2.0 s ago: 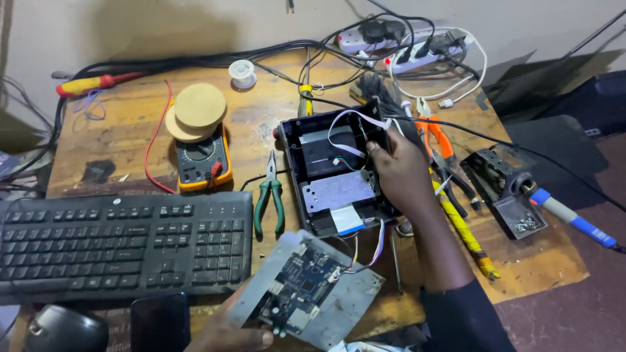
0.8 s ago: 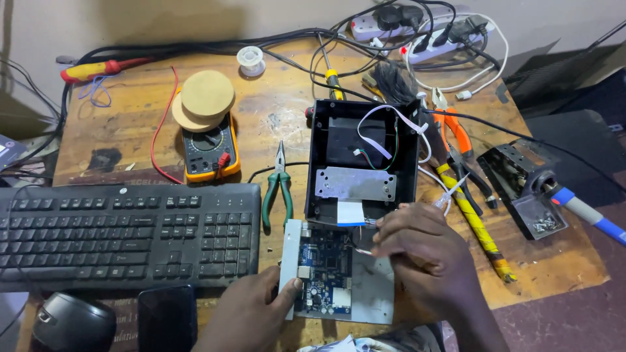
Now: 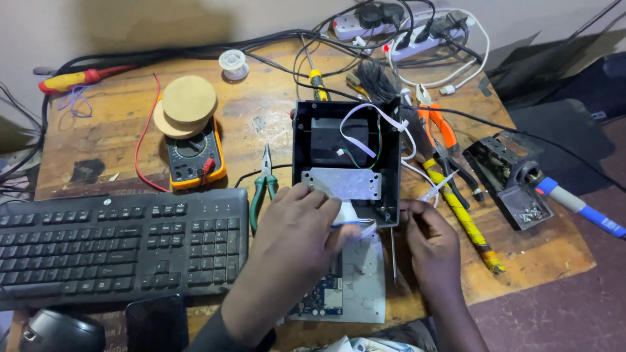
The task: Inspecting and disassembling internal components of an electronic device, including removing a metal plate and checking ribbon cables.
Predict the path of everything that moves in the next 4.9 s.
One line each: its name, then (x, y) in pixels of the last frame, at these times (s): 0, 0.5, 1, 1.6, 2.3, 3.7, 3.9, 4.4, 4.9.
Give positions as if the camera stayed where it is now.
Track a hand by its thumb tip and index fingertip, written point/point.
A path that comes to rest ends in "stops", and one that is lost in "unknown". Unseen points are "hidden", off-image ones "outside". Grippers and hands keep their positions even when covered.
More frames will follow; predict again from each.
pink and grey screwdriver: (393, 230) (393, 230) (393, 230) (393, 230) (393, 230) (393, 230) (393, 230) (421, 192) (444, 192)
left hand: (365, 229)/(336, 224) (339, 200)/(347, 201) (326, 193)/(336, 175) (334, 198)/(341, 178) (311, 178)/(332, 174) (309, 258)/(301, 210) (318, 254)/(308, 204) (243, 234)/(253, 213) (308, 204)/(317, 173)
right hand: (407, 217)/(397, 207) (406, 219)/(396, 211) (406, 216)/(395, 210) (405, 219)/(396, 212) (408, 217)/(396, 210) (424, 211)/(417, 197) (402, 213)/(408, 184) (423, 204)/(426, 175) (393, 211)/(450, 163)

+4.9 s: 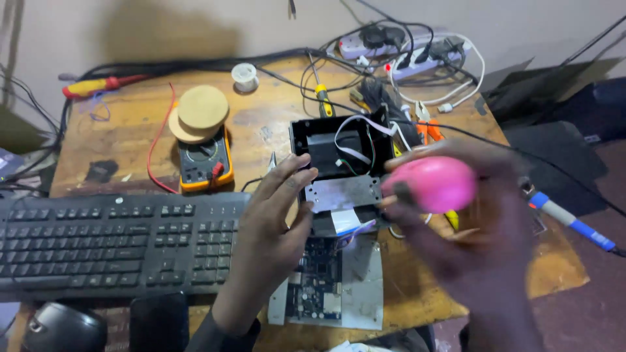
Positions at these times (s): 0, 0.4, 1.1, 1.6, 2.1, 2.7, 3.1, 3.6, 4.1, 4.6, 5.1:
pink and grey screwdriver: (428, 185) (368, 167) (357, 184) (331, 192) (333, 172) (326, 197) (345, 178) (342, 154) (361, 167) (504, 157) (466, 172)
black smartphone: (159, 324) (159, 324) (159, 324) (164, 332) (168, 336) (151, 319) stops
left hand: (309, 203)/(318, 174) (303, 207)/(311, 174) (300, 221)/(307, 181) (198, 317)/(158, 287) (191, 345)/(161, 304) (313, 228)/(317, 197) (322, 194)/(317, 196) (310, 201)/(318, 197) (310, 202)/(320, 193) (303, 204)/(313, 209) (310, 195)/(317, 206)
right hand: (385, 205)/(434, 161) (359, 190)/(395, 121) (344, 203)/(377, 149) (321, 202)/(344, 167) (336, 207)/(343, 148) (349, 212)/(328, 183) (324, 197)/(321, 181) (314, 186)/(314, 164) (317, 195)/(317, 178) (424, 181)/(427, 163) (408, 180)/(415, 163)

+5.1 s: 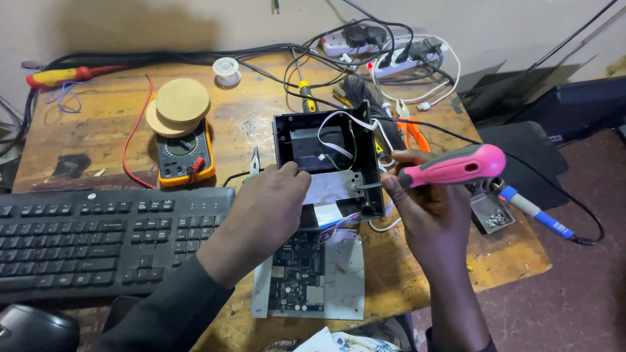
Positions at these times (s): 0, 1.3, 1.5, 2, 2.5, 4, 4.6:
pink and grey screwdriver: (440, 169) (438, 167) (420, 187) (483, 184) (311, 188) (554, 156) (561, 175)
left hand: (289, 192)/(297, 203) (299, 195)/(298, 188) (298, 195)/(300, 191) (270, 181)/(272, 178) (279, 230)/(286, 209) (390, 286)/(397, 284) (374, 270)/(399, 274)
right hand: (386, 177)/(393, 160) (406, 169)/(400, 157) (374, 182)/(383, 172) (436, 178)/(435, 164) (323, 210)/(310, 169) (523, 156)/(499, 145) (536, 178)/(509, 145)

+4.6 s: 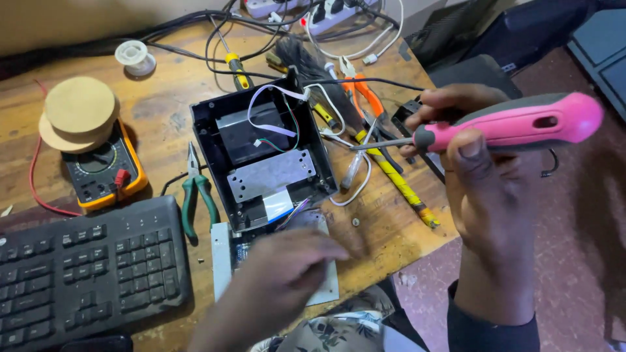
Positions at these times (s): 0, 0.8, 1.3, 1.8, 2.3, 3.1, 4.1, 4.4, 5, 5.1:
pink and grey screwdriver: (494, 127) hidden hidden hidden hidden (317, 165) (327, 141) (339, 157) (449, 156) (425, 168)
left hand: (325, 260)/(352, 258) (290, 170)/(302, 177) (297, 170)/(304, 177) (295, 171)/(306, 170) (305, 171)/(309, 169) (289, 171)/(305, 170) (300, 177)/(302, 177) (301, 174)/(300, 175) (290, 162)/(292, 176) (283, 172)/(293, 175)
right hand: (464, 138)/(438, 98) (328, 148)/(340, 127) (322, 155)/(343, 106) (318, 159)/(332, 135) (331, 180)/(341, 140) (303, 162)/(299, 149) (315, 154)/(307, 131) (316, 163)/(316, 133) (399, 177)/(401, 155) (391, 187)/(392, 167)

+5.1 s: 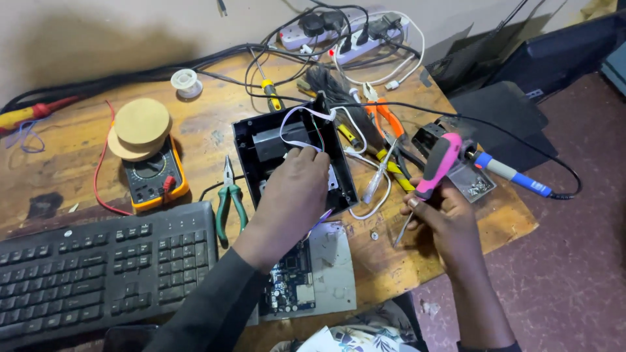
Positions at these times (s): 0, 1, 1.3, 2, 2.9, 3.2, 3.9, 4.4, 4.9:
pink and grey screwdriver: (436, 170) (383, 176) (382, 175) (382, 176) (383, 229) stops
perforated metal plate: (331, 178) (331, 178) (331, 178) (309, 174) (294, 198) (236, 214) (224, 227) stops
perforated metal plate: hidden hidden hidden (324, 183) (324, 183) (324, 183) (290, 190) stops
left hand: (311, 182)/(320, 185) (381, 254)/(376, 256) (296, 205)/(296, 171) (305, 197)/(303, 168) (280, 206)/(294, 186) (222, 228)/(223, 200) (213, 238)/(214, 214) stops
right hand: (411, 200)/(413, 183) (391, 210)/(392, 191) (389, 209)/(392, 190) (389, 211)/(394, 192) (393, 201)/(392, 180) (325, 198)/(305, 188) (304, 201)/(281, 168) (303, 198)/(279, 170) (307, 213)/(281, 175)

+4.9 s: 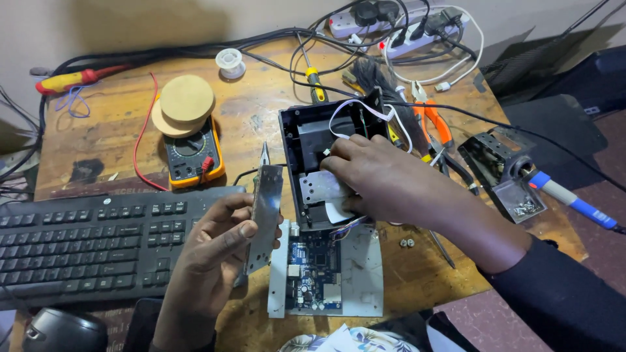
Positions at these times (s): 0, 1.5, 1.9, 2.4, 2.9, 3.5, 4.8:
perforated metal plate: (265, 218) (276, 216) (281, 215) hidden hidden hidden hidden
perforated metal plate: (330, 186) (330, 187) (330, 187) (359, 179) stops
left hand: (252, 228)/(256, 203) (261, 225)/(262, 202) (266, 224)/(268, 201) (344, 199)/(340, 195) (338, 203)/(349, 175) (336, 204)/(343, 167) (340, 206)/(346, 170)
right hand: (345, 211)/(322, 168) (340, 205)/(329, 173) (343, 206)/(328, 168) (431, 168)/(418, 160) (450, 208)/(443, 198) (447, 215)/(440, 207) (447, 217)/(436, 208)

